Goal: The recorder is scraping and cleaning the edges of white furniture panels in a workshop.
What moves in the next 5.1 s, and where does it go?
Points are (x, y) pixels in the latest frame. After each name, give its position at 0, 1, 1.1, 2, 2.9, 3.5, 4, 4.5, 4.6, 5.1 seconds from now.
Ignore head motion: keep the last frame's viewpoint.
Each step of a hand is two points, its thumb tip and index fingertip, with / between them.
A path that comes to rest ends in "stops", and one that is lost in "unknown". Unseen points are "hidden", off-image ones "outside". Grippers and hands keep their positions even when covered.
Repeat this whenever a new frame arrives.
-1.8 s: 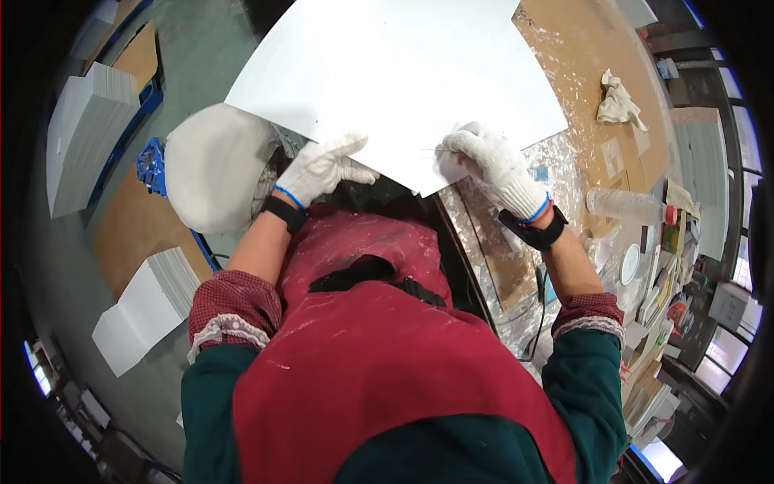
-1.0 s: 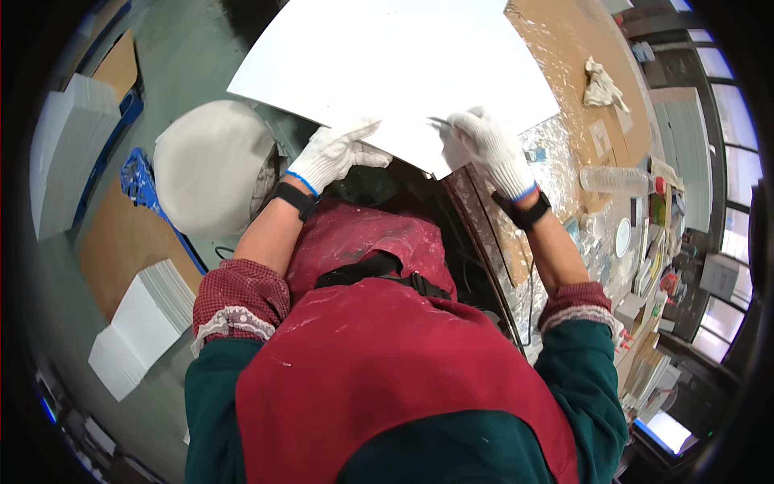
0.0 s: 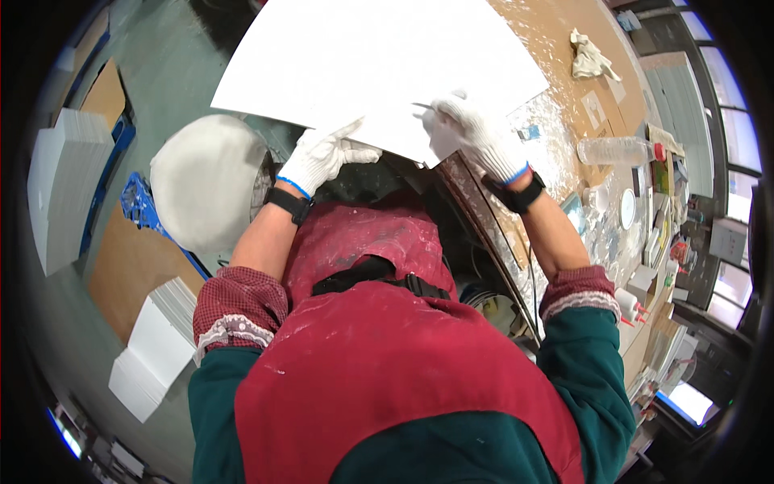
white wood-grain panel: (363, 54) (389, 42) (389, 43) (368, 35) (371, 43) (373, 42) (370, 42) (370, 44) (368, 44) (363, 52)
thin metal scraper blade: (426, 106) hidden hidden (532, 162) stops
small blue sanding block: (528, 132) (528, 132) (528, 132) (528, 132) (574, 191) (569, 219) (578, 216) (446, 190) (438, 185) (440, 183)
left hand: (353, 116)/(365, 116) (347, 126)/(354, 128) (347, 126)/(354, 128) (325, 136)/(337, 142) (321, 144)/(331, 146) (325, 135)/(337, 141) (328, 138)/(338, 142) (336, 136)/(352, 143) stops
right hand: (433, 127)/(425, 126) (399, 205)/(400, 200) (400, 214)/(400, 210) (522, 185)/(525, 178) (575, 187)/(581, 178) (575, 224)/(582, 218) (580, 214)/(584, 212) (440, 195)/(450, 179) (429, 190)/(439, 174) (422, 188)/(433, 171)

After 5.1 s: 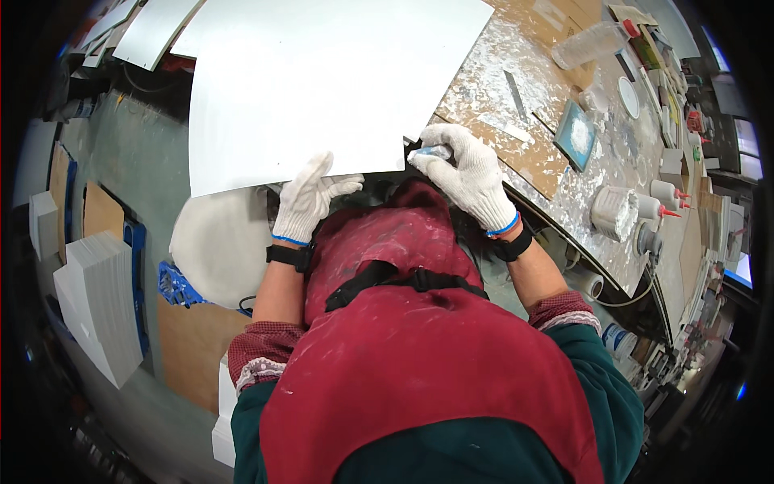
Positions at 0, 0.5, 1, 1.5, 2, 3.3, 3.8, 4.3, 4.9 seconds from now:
white wood-grain panel: (300, 67) (301, 66) (300, 69) (300, 69) (300, 68) (299, 67) (299, 63) (291, 52) (274, 81)
small blue sanding block: (431, 152) (422, 158) (423, 150) hidden hidden hidden hidden (531, 106) (528, 99)
left hand: (321, 154)/(339, 152) (320, 154)/(340, 152) (320, 155)/(339, 153) (320, 155)/(340, 153) (319, 153)/(337, 152) (321, 151)/(339, 152) (321, 153)/(339, 152) (294, 176)/(314, 176) (247, 204)/(254, 196)
right hand: (416, 166)/(419, 143) (413, 170)/(414, 147) (414, 164)/(413, 142) (432, 170)/(399, 139) (439, 191)/(419, 176) (419, 179)/(415, 163) (443, 208)/(432, 199) (541, 112)/(541, 100) (517, 94)/(516, 76)

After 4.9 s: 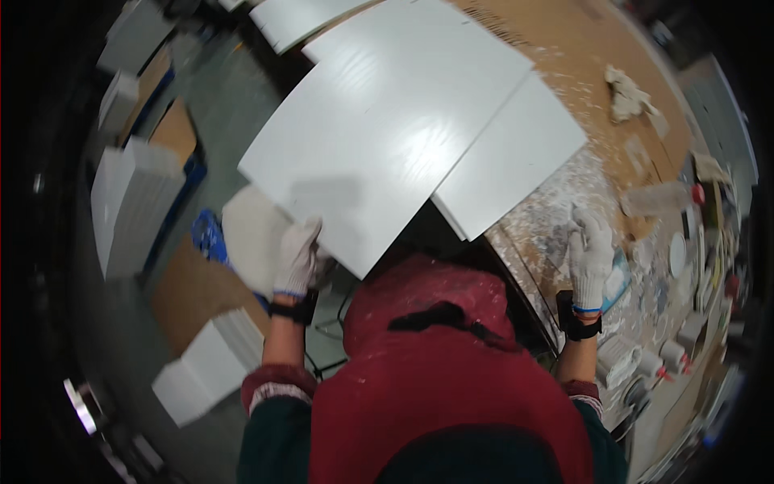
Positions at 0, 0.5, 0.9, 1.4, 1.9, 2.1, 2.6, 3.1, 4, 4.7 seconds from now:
white wood-grain panel: (381, 127) (383, 129) (386, 114) (366, 116) (377, 113) (396, 107) (405, 125) (407, 114) (407, 114) (415, 114)
small blue sanding block: (583, 234) (582, 229) (582, 224) (582, 224) (582, 224) (582, 224) (582, 224) (582, 224) (578, 225) (562, 207)
left hand: (313, 220)/(321, 215) (302, 193)/(318, 193) (308, 176)/(323, 175) (306, 172)/(325, 180) (319, 204)/(335, 203) (327, 213)/(341, 214) (270, 209)/(275, 199) (255, 156)/(254, 173) (257, 124)/(263, 136) (262, 113)/(268, 125)
right hand: (575, 229)/(580, 213) (529, 190)/(526, 182) (425, 225)/(389, 192) (377, 253)/(335, 246) (416, 230)/(392, 215) (453, 211)/(450, 212) (493, 237)/(492, 245) (551, 195)/(546, 201) (577, 239)/(591, 221) (562, 217)/(567, 200)

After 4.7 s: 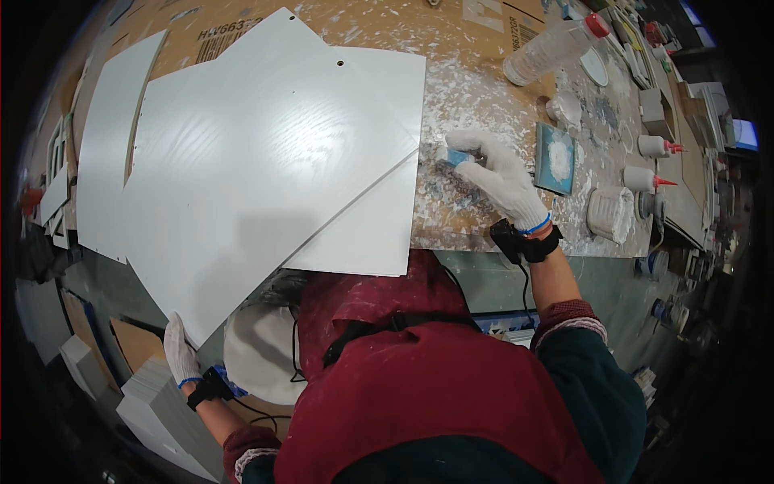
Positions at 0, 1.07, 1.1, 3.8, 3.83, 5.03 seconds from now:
white wood-grain panel: (260, 172) (255, 172) (255, 172) (241, 177) (240, 176) (232, 188)
small blue sanding block: (455, 156) (440, 121) (438, 121) hidden hidden hidden
left hand: (171, 315)/(183, 311) (170, 313)/(179, 309) (171, 313)/(178, 309) (182, 308)/(198, 315) (183, 308)/(199, 315) (248, 283)/(266, 263)
right hand: (462, 164)/(453, 137) (431, 128)/(428, 123) (428, 128)/(426, 125) (423, 111)/(435, 111) (426, 108)/(437, 108) (267, 37)/(273, 17)

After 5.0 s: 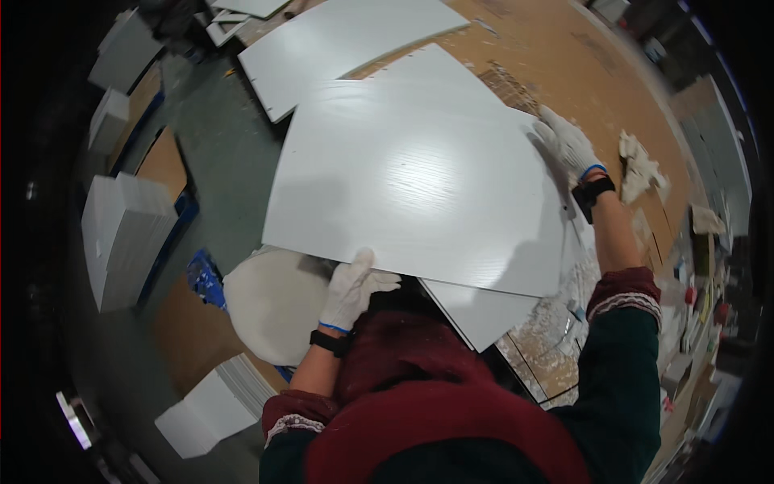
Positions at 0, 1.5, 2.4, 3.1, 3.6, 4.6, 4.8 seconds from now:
white wood-grain panel: (423, 184) (423, 217) (464, 206) (370, 204) (308, 84) (337, 31) (336, 28)
left hand: (362, 251)/(383, 252) (360, 280)/(372, 279) (368, 298)/(379, 295) (307, 303)/(313, 289) (224, 181)/(231, 176) (260, 71)/(269, 73) (258, 69)/(262, 77)
right hand: (536, 124)/(544, 112) (564, 288)/(571, 267) (530, 290)/(559, 272) (399, 328)/(396, 303) (319, 193)/(332, 219) (306, 143)/(312, 150) (309, 153)/(318, 159)

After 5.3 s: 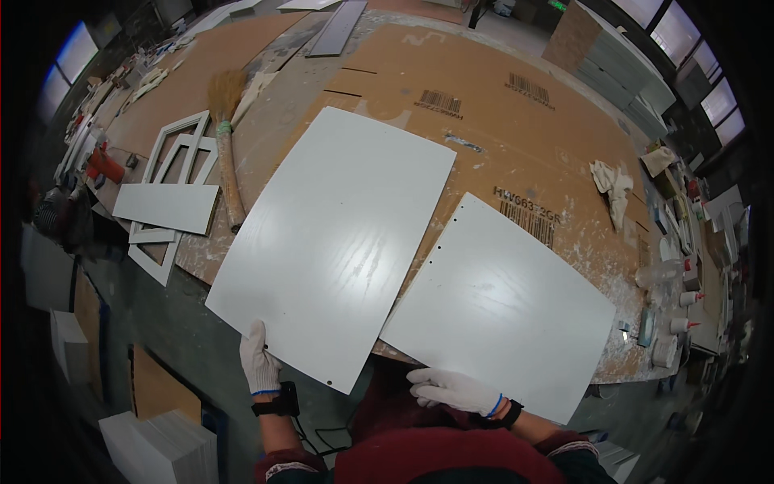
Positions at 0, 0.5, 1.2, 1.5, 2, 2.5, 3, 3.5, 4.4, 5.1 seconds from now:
white wood-grain panel: (333, 240) (325, 241) (328, 232) (330, 230) (321, 230) (329, 238) (348, 237) (329, 239) (341, 246) (351, 247)
small blue sanding block: (624, 327) (624, 327) (624, 327) (624, 327) hidden hidden hidden hidden (687, 209) (321, 90)
left hand: (255, 320)/(260, 312) (245, 326)/(259, 320) (245, 335)/(257, 346) (225, 350)/(230, 349) (289, 340)/(295, 336) (305, 372)/(313, 369) (316, 376)/(301, 367) (285, 356)/(290, 377) (298, 360)/(305, 370) (322, 387)/(333, 393)
right hand: (419, 388)/(411, 378) (425, 384)/(415, 377) (446, 371)/(431, 363) (486, 305)/(478, 296) (418, 147)/(430, 135) (428, 165)/(446, 154) (423, 179)/(440, 161) (617, 322)/(622, 314) (693, 221)/(688, 198) (331, 105)/(322, 89)

